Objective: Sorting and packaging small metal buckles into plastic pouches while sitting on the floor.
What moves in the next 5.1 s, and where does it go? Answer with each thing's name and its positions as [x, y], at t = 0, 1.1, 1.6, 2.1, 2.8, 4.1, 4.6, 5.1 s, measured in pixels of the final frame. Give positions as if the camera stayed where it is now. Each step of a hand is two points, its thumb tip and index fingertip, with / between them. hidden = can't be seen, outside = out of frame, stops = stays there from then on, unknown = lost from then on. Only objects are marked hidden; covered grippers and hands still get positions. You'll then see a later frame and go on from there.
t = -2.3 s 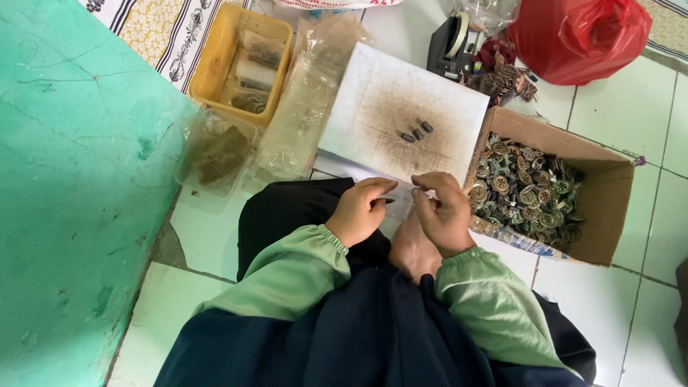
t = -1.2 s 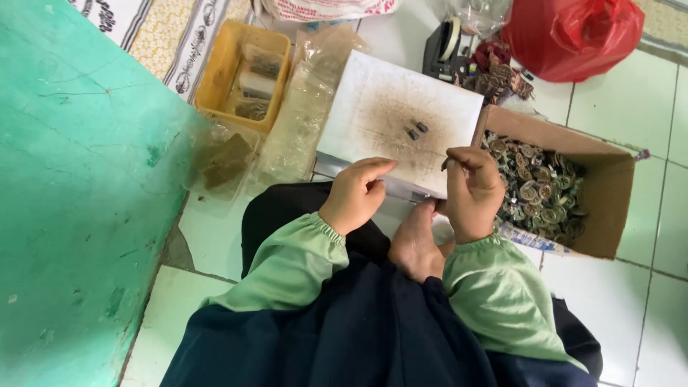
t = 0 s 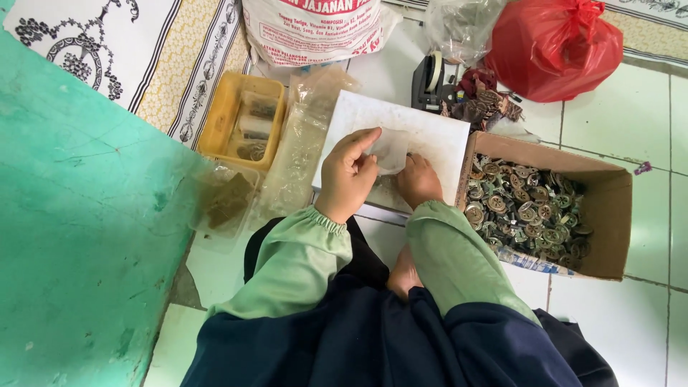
clear plastic pouch: [388, 152] [395, 164] [401, 157] [403, 162] [423, 225] [411, 204] [401, 188] [404, 178]
left hand: [371, 157]/[379, 129] [377, 160]/[389, 132] [380, 159]/[390, 131] [382, 158]/[395, 132] [405, 213]/[405, 208] [390, 223]/[394, 222] [395, 205]/[403, 179] [393, 202]/[402, 176]
right hand: [403, 168]/[401, 168] [431, 160]/[432, 155] [433, 137]/[435, 126] [396, 182]/[411, 156] [464, 227]/[484, 195] [426, 245]/[425, 234] [400, 202]/[408, 176] [399, 201]/[408, 174]

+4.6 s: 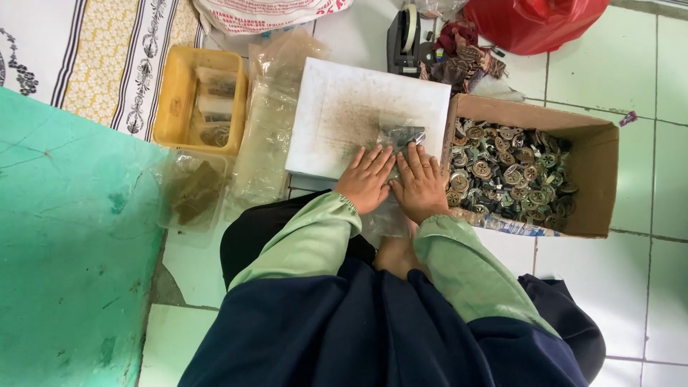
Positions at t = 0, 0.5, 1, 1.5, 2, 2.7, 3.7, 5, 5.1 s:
clear plastic pouch: [393, 167] [395, 156] [402, 164] [409, 170] [410, 161] [405, 156] [406, 153] [406, 163] [405, 162]
left hand: [388, 186]/[394, 157] [385, 183]/[394, 154] [388, 193]/[384, 192] [388, 209]/[388, 201] [385, 203]/[384, 198] [383, 201]/[384, 194] [394, 202]/[404, 185] [393, 197]/[389, 195] [391, 193]/[391, 188]
right hand: [393, 181]/[400, 153] [392, 180]/[400, 150] [420, 208]/[417, 200] [430, 217]/[427, 216] [387, 226]/[397, 203] [459, 213]/[452, 193] [419, 189]/[437, 180] [425, 201]/[423, 196] [424, 198]/[424, 191]

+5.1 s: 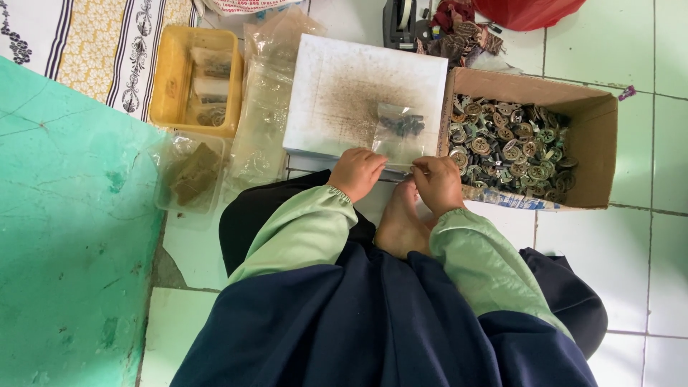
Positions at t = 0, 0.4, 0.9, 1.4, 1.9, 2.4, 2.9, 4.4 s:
clear plastic pouch: [398, 134] [398, 131] [397, 130] [396, 142] [398, 144] [397, 146] [399, 143] [383, 118]
left hand: [384, 164]/[384, 160] [376, 155]/[387, 146] [388, 155]/[379, 159] [383, 158]/[386, 152] [392, 175]/[398, 155] [385, 190]/[398, 158] [389, 187]/[397, 155] [388, 136]/[388, 125]
right hand: [417, 170]/[416, 163] [412, 159]/[416, 152] [402, 168]/[407, 157] [416, 167]/[416, 157] [414, 163]/[420, 153] [393, 191]/[408, 154] [413, 162]/[423, 139] [406, 63]/[409, 67]

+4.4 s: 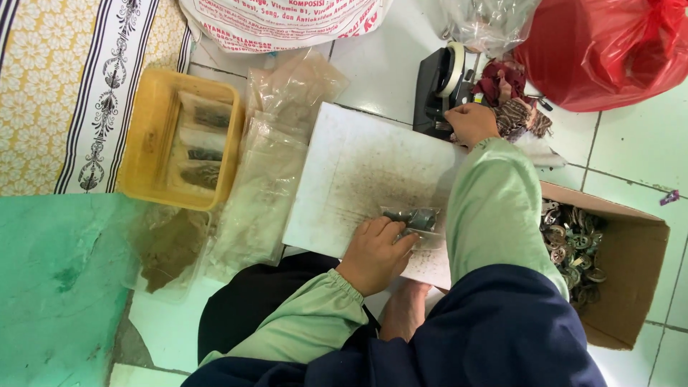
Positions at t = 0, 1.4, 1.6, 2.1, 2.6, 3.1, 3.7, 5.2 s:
clear plastic pouch: [411, 220] [417, 225] [415, 224] [422, 226] [427, 224] [428, 219] stops
strip of clear tape: hidden hidden [460, 127] [502, 147] [442, 231] [441, 227] stops
right hand: [450, 113]/[451, 115] [458, 141]/[471, 131] [457, 140]/[468, 134] [495, 153]/[503, 151] [452, 239]/[460, 237] [446, 234]/[456, 234] [443, 230]/[458, 228] [455, 226]/[461, 225]

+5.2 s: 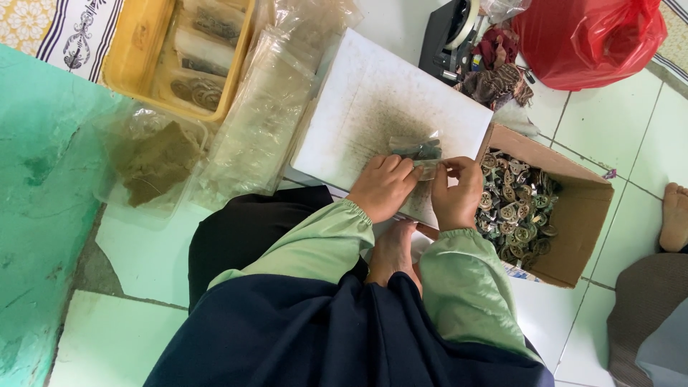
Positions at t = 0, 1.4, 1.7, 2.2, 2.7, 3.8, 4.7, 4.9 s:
clear plastic pouch: [416, 153] [420, 152] [421, 150] [420, 154] [416, 150] [409, 180] [264, 15] outside
left hand: [412, 178]/[420, 166] [415, 168]/[427, 153] [413, 168]/[424, 150] [410, 166]/[425, 149] [406, 175]/[423, 149] [395, 186]/[394, 182] [252, 24]/[235, 11] outside
right hand: [441, 166]/[448, 163] [430, 162]/[441, 162] [427, 163]/[438, 157] [441, 169]/[446, 163] [410, 185]/[423, 162] [414, 193]/[414, 189] [292, 26]/[296, 19] outside

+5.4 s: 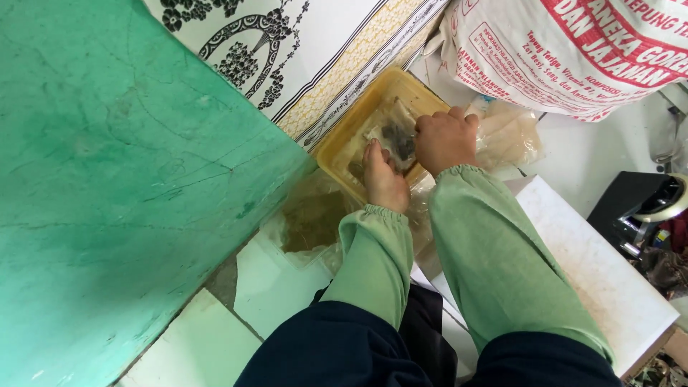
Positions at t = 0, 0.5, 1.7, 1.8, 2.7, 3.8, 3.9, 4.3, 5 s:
left hand: [369, 136]/[367, 140] [413, 150]/[408, 131] outside outside outside outside outside outside outside
right hand: [421, 132]/[423, 134] [425, 207]/[425, 195] outside outside outside outside outside outside outside

